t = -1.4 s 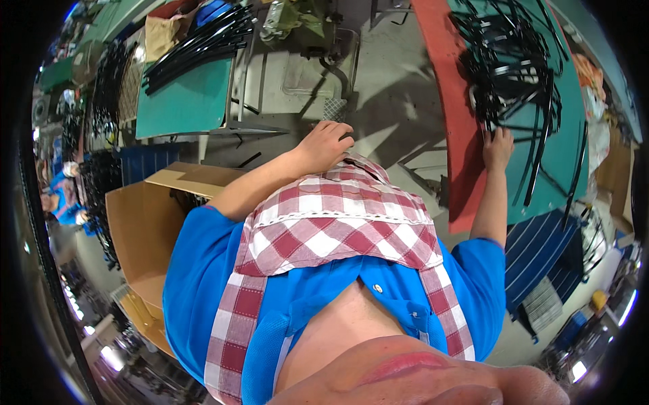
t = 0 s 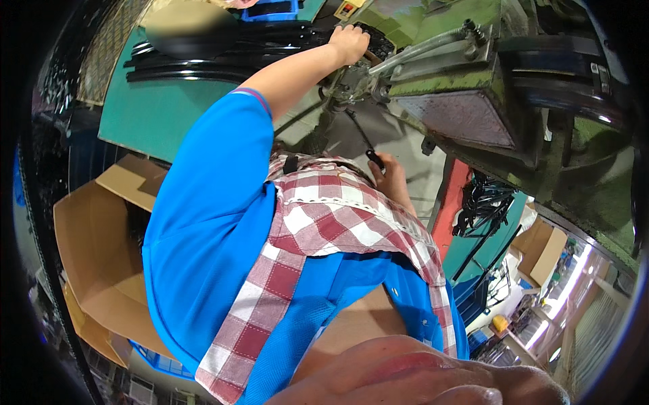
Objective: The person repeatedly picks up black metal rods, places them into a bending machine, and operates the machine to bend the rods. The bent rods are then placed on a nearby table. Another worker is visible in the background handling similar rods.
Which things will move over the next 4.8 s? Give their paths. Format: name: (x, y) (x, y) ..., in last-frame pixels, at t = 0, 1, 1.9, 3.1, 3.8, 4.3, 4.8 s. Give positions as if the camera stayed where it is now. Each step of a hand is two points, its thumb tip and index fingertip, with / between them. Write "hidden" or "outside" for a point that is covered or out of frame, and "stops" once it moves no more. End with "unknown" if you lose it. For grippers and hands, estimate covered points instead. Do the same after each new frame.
U-shaped black metal rod: (365, 142) (346, 152) (359, 124) (363, 118) (359, 122) (362, 116) (354, 116)
left hand: (355, 48)/(361, 40) (358, 96)/(359, 89) (361, 106)/(347, 95) (364, 104)/(359, 102) (266, 149)/(264, 146) (268, 155)/(267, 153) (275, 160)/(272, 157)
right hand: (373, 164)/(377, 155) (358, 161)/(361, 150) (361, 133)/(363, 118) (363, 119)/(368, 108) (363, 103)/(362, 94) (366, 104)/(368, 94) (364, 107)/(365, 99)

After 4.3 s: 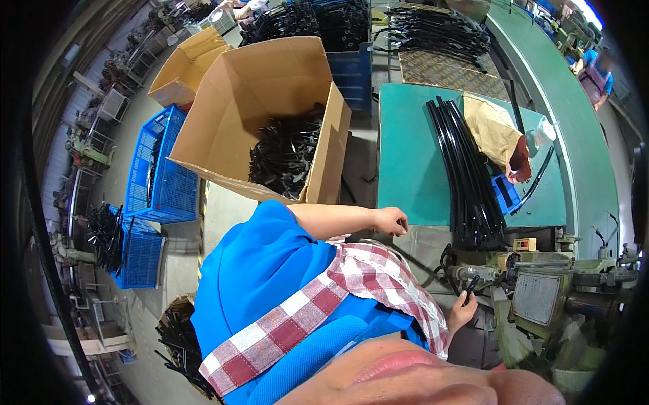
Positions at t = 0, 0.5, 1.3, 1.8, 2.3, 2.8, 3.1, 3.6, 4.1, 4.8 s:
U-shaped black metal rod: (458, 292) (458, 285) (448, 274) stops
left hand: (405, 234)/(405, 232) (401, 241)/(401, 238) (405, 237)/(406, 237) (426, 222)/(433, 217) (446, 207)/(454, 205) (358, 197)/(368, 185) (322, 231)/(324, 223) (343, 228)/(344, 224) (324, 210)/(341, 214) (319, 268)/(318, 264)
right hand: (466, 294)/(472, 293) (463, 293)/(468, 291) (453, 294)/(461, 293) (440, 300)/(441, 302) (422, 303)/(427, 303) (413, 248)/(418, 244) (418, 248)/(422, 243) (409, 281)/(413, 279) (399, 278)/(402, 277) (377, 286)/(380, 283)

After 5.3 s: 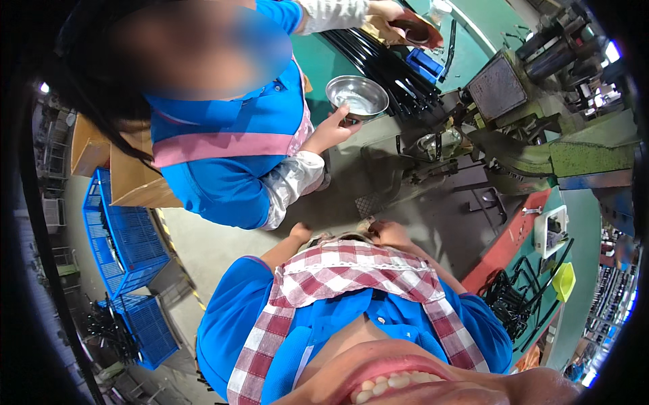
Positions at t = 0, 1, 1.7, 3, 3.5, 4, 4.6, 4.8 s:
left hand: (314, 229)/(312, 229) (341, 175)/(343, 171) (383, 186)/(386, 181) (376, 141)/(380, 138) (367, 141)/(370, 138) (372, 129)/(375, 126) (391, 128)/(394, 124) (406, 112)/(410, 107)
right hand: (370, 236)/(373, 230) (365, 222)/(369, 219) (395, 219)/(397, 214) (387, 188)/(392, 186) (375, 185)/(379, 184) (384, 175)/(389, 173) (398, 191)/(403, 191) (399, 196)/(404, 197)

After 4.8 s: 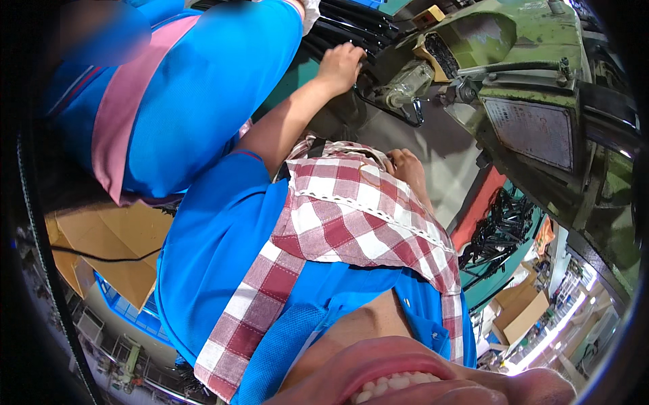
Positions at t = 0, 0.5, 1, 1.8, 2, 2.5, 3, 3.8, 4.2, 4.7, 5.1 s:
long curved black tube: hidden hidden (352, 95) (406, 109) (428, 141) (397, 142) (366, 151) (418, 126) (396, 137) (372, 88) (403, 48)
left hand: (360, 65)/(363, 58) (340, 64)/(346, 59) (380, 140)/(398, 137) (373, 93)/(381, 80) (383, 122)/(386, 102) (370, 139)/(370, 120) (338, 147)/(338, 131) (376, 113)/(375, 93) (369, 129)/(358, 116) (348, 90)/(353, 71) (354, 111)/(356, 99)
right hand: (386, 161)/(391, 158) (382, 168)/(386, 163) (409, 149)/(402, 143) (468, 186)/(471, 176) (500, 211)/(502, 204) (475, 178)/(486, 175) (494, 117)/(504, 111) (457, 164)/(469, 152) (445, 170)/(454, 161) (400, 166)/(405, 162) (403, 109)/(398, 101)

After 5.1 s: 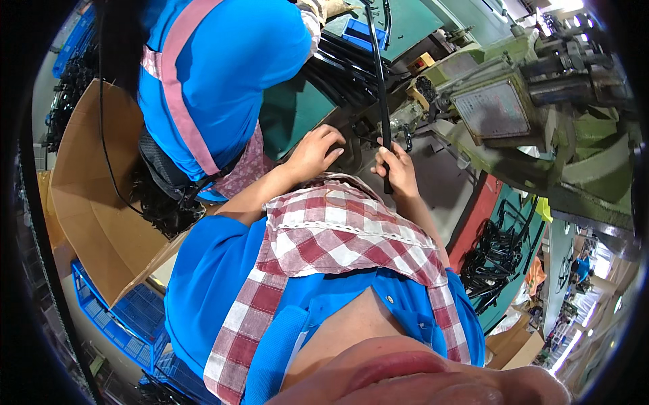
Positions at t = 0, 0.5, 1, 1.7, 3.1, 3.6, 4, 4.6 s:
long curved black tube: (382, 96) (368, 103) (367, 116) (321, 201) (339, 232) (345, 214) (343, 197) (344, 174)
long curved black tube: hidden hidden hidden hidden (369, 29) (371, 31) (356, 25) (349, 16)
left hand: (339, 153)/(341, 142) (348, 158)/(348, 148) (373, 178)/(373, 181) (303, 199)/(306, 190) (254, 121)/(258, 111) (240, 28)/(248, 23) (297, 31)/(302, 30) (257, 118)/(268, 121)
right hand: (382, 150)/(378, 145) (371, 195)/(378, 193) (355, 188)/(362, 162) (353, 95)/(359, 83) (382, 49)/(389, 41) (384, 44)/(387, 36) (361, 31)/(367, 35) (366, 33)/(370, 30)

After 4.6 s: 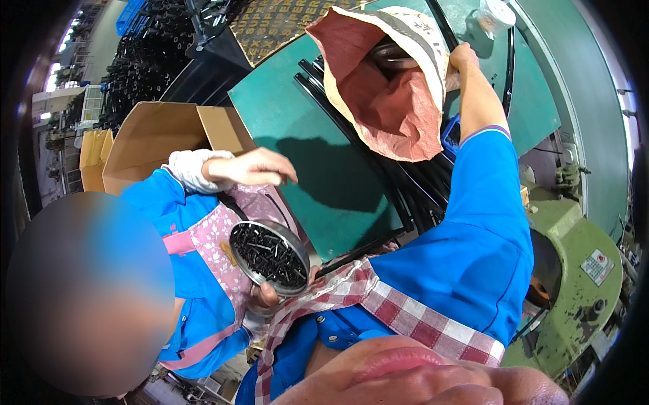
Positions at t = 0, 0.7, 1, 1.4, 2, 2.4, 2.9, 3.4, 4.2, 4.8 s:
long curved black tube: (340, 262) (328, 270) (320, 274) (320, 275) (331, 266) (338, 268) (339, 270) (323, 255) (296, 227) (300, 227)
long curved black tube: (442, 22) (484, 2) outside outside (435, 13) (449, 21) (452, 14) hidden hidden hidden
left hand: (279, 184)/(293, 179) (258, 282)/(307, 274) (297, 305)/(327, 286) (329, 290)/(334, 264) (327, 284)/(317, 268) (327, 283)/(316, 272) (330, 283)/(321, 274) (325, 272)/(319, 267) (301, 246)/(298, 240) (304, 246)/(299, 235)
right hand: (457, 52)/(463, 47) (473, 8)/(486, 18) outside outside (449, 56)/(461, 64) (490, 78)/(500, 76) (499, 44)/(521, 42) outside (285, 191)/(281, 182) (361, 253)/(369, 246)

